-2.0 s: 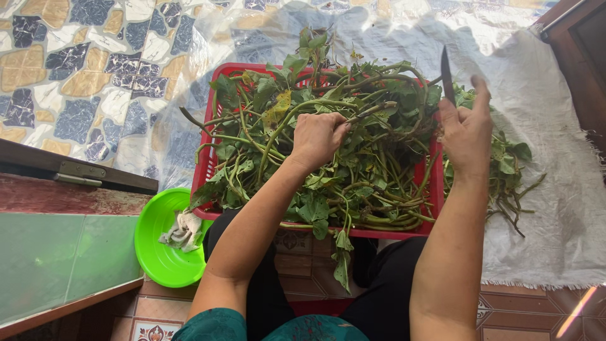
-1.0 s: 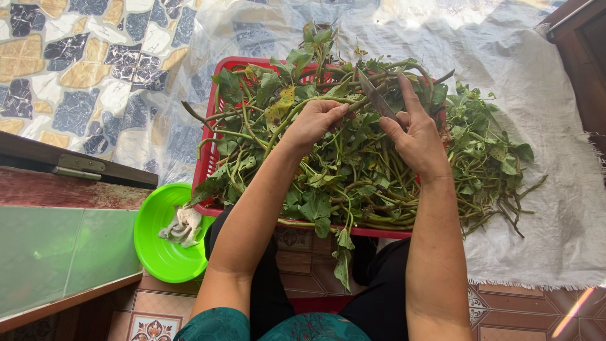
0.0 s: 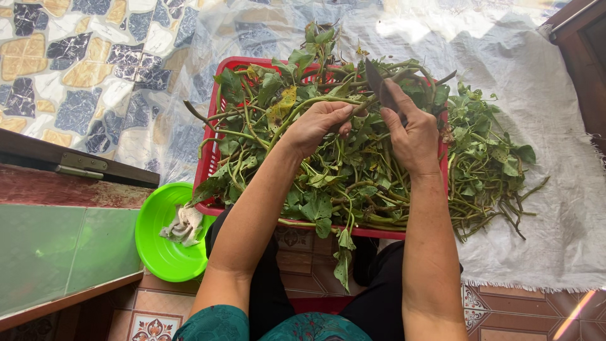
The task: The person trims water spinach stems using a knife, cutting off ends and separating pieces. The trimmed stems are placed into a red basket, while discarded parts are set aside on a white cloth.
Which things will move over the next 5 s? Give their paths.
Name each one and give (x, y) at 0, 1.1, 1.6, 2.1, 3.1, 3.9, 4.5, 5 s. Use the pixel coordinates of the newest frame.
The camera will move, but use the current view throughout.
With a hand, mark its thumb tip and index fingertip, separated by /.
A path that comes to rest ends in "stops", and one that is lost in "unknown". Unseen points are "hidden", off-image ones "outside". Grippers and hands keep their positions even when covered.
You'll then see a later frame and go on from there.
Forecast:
knife with black handle: (384, 95) (357, 127) (396, 119) (412, 109) (429, 112) (446, 90) (386, 121) (392, 121)
thick brownish-green stem: (371, 99) (337, 78) (303, 79) (478, 116) hidden hidden hidden hidden
leafy water spinach stem: hidden hidden hidden hidden hidden (369, 83) (372, 103) (372, 99)
left hand: (350, 105)/(361, 112) (343, 91)/(351, 104) (302, 76)/(312, 77) (396, 90)/(393, 76) (370, 40)/(367, 15) (336, 81)/(334, 75) (353, 108)/(351, 92) (343, 100)/(346, 89)
right hand: (380, 110)/(390, 79) (361, 141)/(355, 111) (399, 102)/(390, 86) (427, 101)/(400, 98) (450, 99)/(416, 93) (459, 94)/(440, 75) (382, 112)/(378, 106) (397, 117)/(395, 95)

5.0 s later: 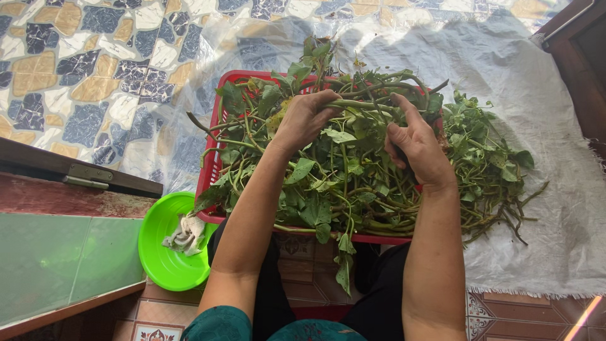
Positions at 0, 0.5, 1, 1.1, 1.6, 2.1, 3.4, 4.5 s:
knife with black handle: (387, 127) (446, 97) (499, 103) (476, 97) (386, 126) (481, 122) (459, 99) (358, 125)
leafy water spinach stem: (367, 106) (431, 110) (566, 123) (527, 150) hidden hidden hidden hidden
left hand: (340, 108)/(342, 98) (351, 116)/(347, 111) (359, 133)/(365, 124) (368, 153)/(367, 150) (374, 129)/(375, 131) (348, 162)/(339, 157) (268, 117)/(255, 106) (347, 118)/(350, 109)
right hand: (391, 123)/(389, 102) (453, 91)/(438, 105) (496, 107)/(561, 116) (471, 102)/(520, 100) (386, 118)/(386, 109) (515, 110)/(485, 107) (457, 103)/(493, 93) (363, 133)/(375, 97)

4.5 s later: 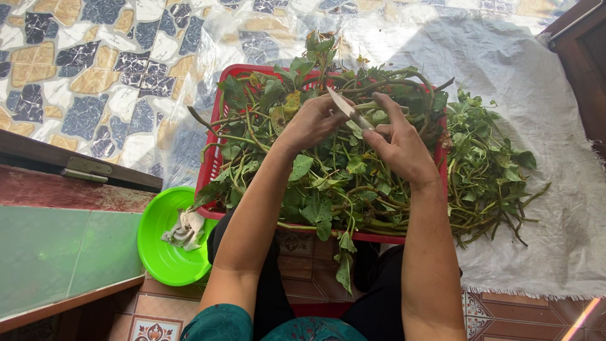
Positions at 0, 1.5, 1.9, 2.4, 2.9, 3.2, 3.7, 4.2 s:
knife with black handle: (362, 122) (437, 103) (379, 121) (510, 106) (391, 111) (513, 104) (483, 92) (448, 101)
thick green stem with a pale leaf: (365, 107) (386, 100) (395, 116) (546, 130) hidden hidden hidden hidden
short green stem piece: hidden hidden hidden (386, 125) (391, 109) (582, 106) hidden hidden
long curved brown stem: (419, 75) (419, 75) (419, 75) (419, 75) (419, 75) (419, 75) (399, 49) (401, 66)
left hand: (350, 115)/(353, 106) (353, 118)/(359, 120) (344, 118)/(350, 124) (370, 128)/(368, 128) (372, 104)/(378, 104) (378, 126)/(383, 116) (419, 108)/(417, 99) (408, 141)/(407, 127)
right hand: (366, 130)/(379, 95) (433, 115)/(477, 84) (380, 130)/(397, 110) (500, 101)/(555, 92) (394, 116)/(406, 102) (507, 107)/(570, 97) (477, 91)/(485, 83) (423, 98)/(429, 102)

